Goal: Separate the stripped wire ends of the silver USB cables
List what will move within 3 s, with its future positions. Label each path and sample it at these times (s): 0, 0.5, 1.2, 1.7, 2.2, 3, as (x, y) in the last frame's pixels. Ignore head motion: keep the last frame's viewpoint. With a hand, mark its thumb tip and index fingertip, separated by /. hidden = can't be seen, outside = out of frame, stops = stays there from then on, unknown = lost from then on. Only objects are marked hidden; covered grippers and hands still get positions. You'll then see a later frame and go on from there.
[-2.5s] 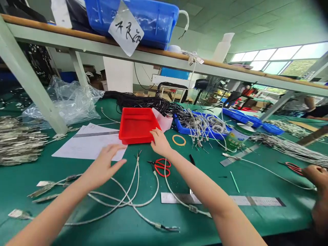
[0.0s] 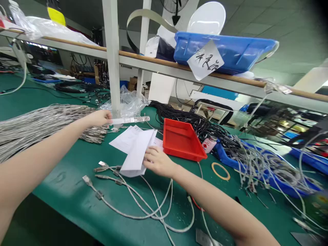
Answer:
red plastic tray: (182, 140) (182, 140) (182, 140) (182, 140) (185, 138) (195, 142)
folded white paper sheet: (138, 152) (140, 147) (139, 146) (147, 147) (163, 150) (163, 150)
narrow steel ruler: (127, 120) (125, 112) (123, 134) (130, 137) (129, 142) (129, 142)
silver USB cable: (203, 213) (203, 213) (203, 213) (203, 213) (208, 216) outside
left hand: (115, 121)/(112, 122) (110, 121)/(108, 121) (123, 135)/(122, 135) (140, 137)/(138, 133) (176, 150)/(176, 146) (191, 158)/(188, 155)
right hand: (144, 161)/(144, 164) (143, 143)/(141, 141) (148, 159)/(147, 157) (158, 163)/(154, 158) (209, 192)/(203, 193) (286, 215)/(283, 223)

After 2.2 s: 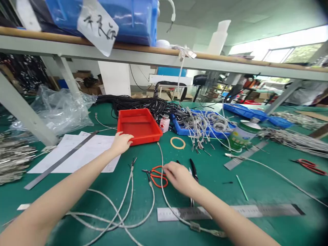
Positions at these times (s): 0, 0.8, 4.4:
silver USB cable: (163, 193) (212, 205) (143, 130)
left hand: (135, 141)/(134, 138) (142, 146)/(141, 144) unknown
right hand: (165, 169)/(162, 171) (206, 164)/(207, 169) (196, 166)/(194, 184)

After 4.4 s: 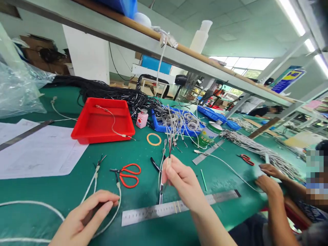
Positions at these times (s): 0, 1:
silver USB cable: (167, 171) (141, 205)
right hand: (166, 166)/(162, 185) (137, 211)/(124, 239)

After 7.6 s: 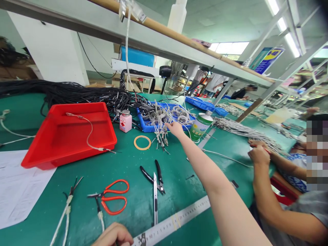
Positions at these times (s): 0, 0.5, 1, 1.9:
silver USB cable: hidden (202, 118) (242, 141) outside
right hand: (167, 122)/(169, 123) (209, 101)/(209, 105) unknown

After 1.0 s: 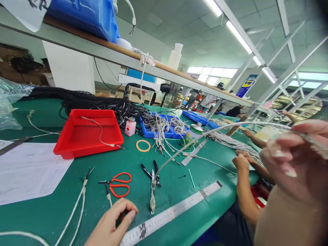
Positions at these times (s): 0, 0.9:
silver USB cable: (205, 134) (169, 204)
left hand: (136, 207)/(136, 217) (132, 205)/(132, 198)
right hand: (307, 143)/(295, 128) (185, 176)/(176, 186)

